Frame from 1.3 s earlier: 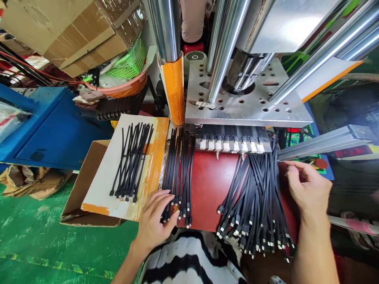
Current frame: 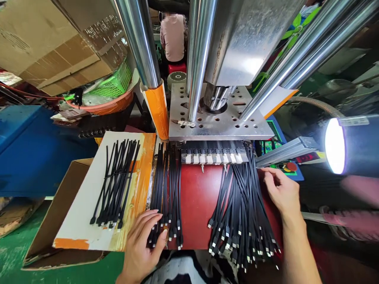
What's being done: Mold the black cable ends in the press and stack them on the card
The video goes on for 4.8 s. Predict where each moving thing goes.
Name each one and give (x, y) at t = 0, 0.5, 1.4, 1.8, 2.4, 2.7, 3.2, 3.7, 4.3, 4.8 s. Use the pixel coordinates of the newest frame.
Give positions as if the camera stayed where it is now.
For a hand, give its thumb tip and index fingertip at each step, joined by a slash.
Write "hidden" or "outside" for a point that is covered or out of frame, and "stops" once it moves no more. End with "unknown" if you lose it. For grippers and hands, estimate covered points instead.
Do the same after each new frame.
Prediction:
bunch of black cables: (212, 148) (212, 148) (204, 138) (201, 138) (202, 140) (244, 196) (234, 235) (226, 272) (123, 188) (122, 177)
left hand: (159, 227)/(162, 217) (159, 227)/(163, 218) (159, 229)/(162, 224) (156, 235)/(164, 231) (181, 251)/(191, 249) (190, 239)/(181, 191) outside outside (106, 235)/(112, 215) (156, 197)/(153, 198)
right hand: (265, 174)/(260, 171) (264, 173)/(259, 171) (222, 133)/(219, 128) (215, 125)/(212, 124) (221, 133)/(217, 131) (301, 215)/(276, 208) (335, 214)/(311, 207) outside/(245, 274) (105, 179)/(121, 180) (240, 216)/(250, 212)

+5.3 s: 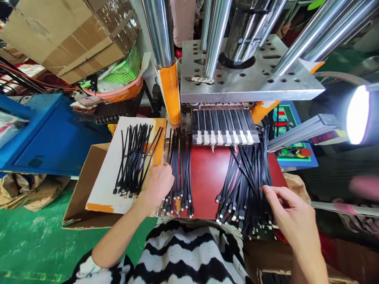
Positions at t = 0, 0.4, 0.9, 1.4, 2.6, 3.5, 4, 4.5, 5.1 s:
flat black cable: (170, 162) (200, 210) (218, 185) (216, 196) (204, 127) (203, 120) (202, 127) (198, 120) (198, 120)
flat black cable: (249, 175) (255, 201) (222, 186) (223, 201) (210, 129) (210, 122) (209, 127) (205, 120) (205, 120)
left hand: (166, 173)/(167, 173) (201, 186)/(190, 198) (215, 235)/(208, 252) (225, 181)/(222, 194) (194, 114)/(196, 110) (206, 150)/(207, 134) (202, 114)/(198, 113) (178, 161)/(172, 163) (176, 167)/(170, 176)
right hand: (262, 190)/(260, 196) (248, 215)/(246, 231) (222, 193)/(213, 207) (217, 201)/(208, 210) (199, 118)/(217, 128) (210, 119)/(205, 118) (209, 109)/(203, 109) (244, 173)/(248, 177) (278, 194)/(282, 207)

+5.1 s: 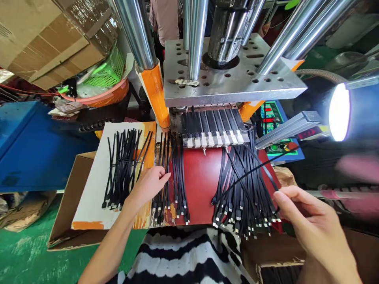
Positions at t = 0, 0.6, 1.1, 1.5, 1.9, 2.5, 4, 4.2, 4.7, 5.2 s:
flat black cable: (169, 162) (210, 178) (210, 196) (210, 200) (198, 177) (203, 122) (206, 125) (203, 121) stops
flat black cable: (265, 170) (214, 188) (214, 198) (226, 192) (201, 178) (208, 123) (212, 126) (210, 121) stops
flat black cable: hidden hidden hidden hidden hidden hidden hidden hidden (182, 171) (207, 179)
flat black cable: hidden hidden hidden hidden hidden hidden hidden hidden (228, 169) (227, 179)
left hand: (169, 173)/(163, 183) (221, 214)/(204, 235) (218, 177)/(217, 184) (219, 183)/(220, 189) (202, 148)/(202, 155) (198, 143)/(205, 131) unknown
right hand: (270, 195)/(275, 206) (204, 213)/(210, 225) (205, 203)/(203, 217) (215, 195)/(209, 201) (192, 199)/(200, 211) (200, 121)/(210, 128) (217, 112)/(206, 109) (230, 154)/(230, 157) (223, 184)/(227, 198) (212, 207)/(216, 218)

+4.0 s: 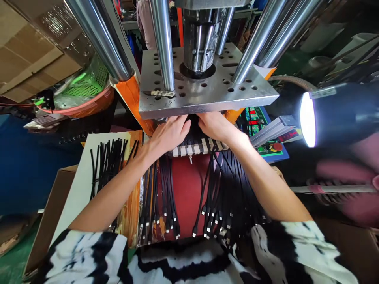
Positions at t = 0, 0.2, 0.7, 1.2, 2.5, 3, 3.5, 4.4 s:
flat black cable: hidden hidden (168, 185) (194, 192) (199, 220) (202, 143) (206, 131) (205, 134)
flat black cable: hidden hidden (214, 181) (214, 192) (205, 223) (211, 140) (212, 132) (211, 133)
right hand: (201, 120)/(191, 117) (216, 163)/(217, 165) (209, 196)/(214, 210) (197, 225)/(203, 235) (195, 212)/(200, 227) (208, 138)/(222, 147) (201, 124)/(211, 131) (211, 115)/(201, 111)

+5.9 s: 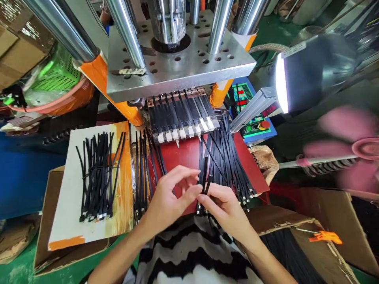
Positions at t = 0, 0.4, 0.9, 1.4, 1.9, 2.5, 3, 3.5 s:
flat black cable: (204, 175) (199, 191) (191, 190) (204, 116) (202, 108) (205, 109) (205, 113) (198, 113)
flat black cable: (209, 183) (216, 187) (197, 190) (211, 115) (208, 110) (213, 109) (212, 113) (205, 111)
left hand: (204, 187)/(204, 180) (206, 179)/(210, 187) (205, 157)/(205, 166) (186, 101)/(187, 102) (202, 133)/(204, 121) (211, 137)/(208, 120) (199, 98)/(196, 101) (186, 209)/(199, 211)
right hand: (195, 194)/(196, 208) (207, 190)/(199, 193) (189, 184)/(196, 197) (204, 110)/(219, 118) (196, 100)/(207, 107) (212, 102)/(204, 104) (200, 86)/(191, 86) (211, 121)/(192, 113)

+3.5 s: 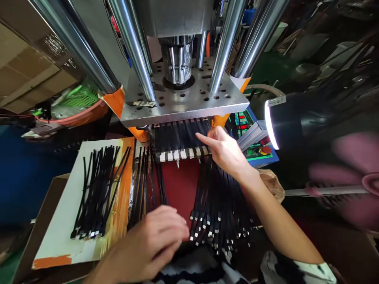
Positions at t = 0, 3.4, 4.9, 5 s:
left hand: (181, 236)/(194, 240) (158, 194)/(156, 210) (133, 215)/(136, 211) (133, 216)/(136, 217)
right hand: (212, 144)/(195, 135) (242, 186)/(265, 204) (240, 187)/(262, 206) (240, 187)/(262, 206)

